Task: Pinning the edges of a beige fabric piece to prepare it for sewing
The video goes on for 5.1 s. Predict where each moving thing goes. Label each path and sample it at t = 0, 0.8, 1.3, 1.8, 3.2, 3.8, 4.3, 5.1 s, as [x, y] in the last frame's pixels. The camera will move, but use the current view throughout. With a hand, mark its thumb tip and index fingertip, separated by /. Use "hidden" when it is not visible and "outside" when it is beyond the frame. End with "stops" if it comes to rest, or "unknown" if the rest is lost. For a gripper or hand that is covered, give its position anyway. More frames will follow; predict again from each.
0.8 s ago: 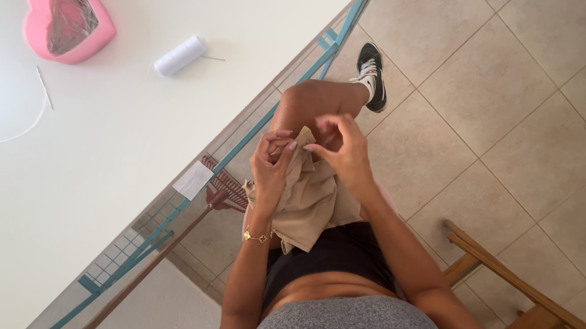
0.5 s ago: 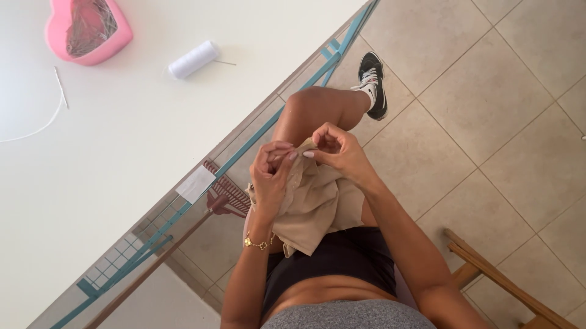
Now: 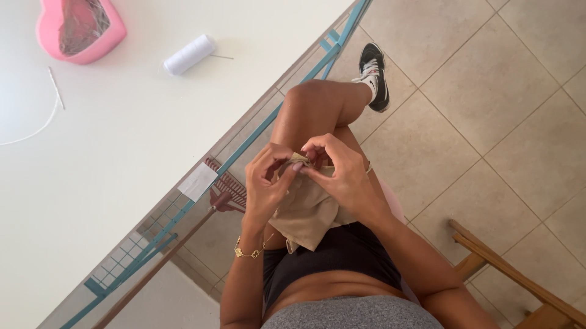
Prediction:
beige fabric piece: [308, 205] [307, 201] [307, 205] [305, 199] [298, 192] [299, 188] [299, 185] [297, 191]
pink heart-shaped pin container: [80, 27] [80, 27] [80, 27] [95, 52] [127, 76] stops
small metal sewing pin: hidden hidden hidden hidden hidden hidden [88, 80] outside
left hand: [302, 160]/[297, 159] [308, 153]/[302, 148] [283, 145]/[279, 147] [293, 141]/[290, 142] [287, 142]/[289, 138] [297, 138]/[296, 135] [298, 139]/[298, 135] [284, 141]/[291, 135]
right hand: [300, 167]/[303, 150] [306, 156]/[310, 148] [199, 127]/[185, 88] [146, 65]/[119, 70] [142, 71]/[142, 65] [116, 85]/[105, 76] [94, 86]/[96, 80] [195, 0]/outside

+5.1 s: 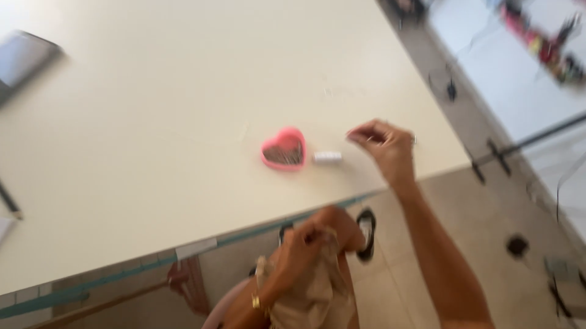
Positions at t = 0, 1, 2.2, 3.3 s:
small metal sewing pin: [348, 137] [332, 232] [333, 233] hidden
left hand: [324, 238]/[332, 236] [330, 222]/[329, 224] [333, 225]/[331, 221] [304, 264]/[299, 255]
right hand: [346, 142]/[350, 137] [334, 235]/[336, 237] [335, 234]/[338, 237] [370, 245]/[378, 243]

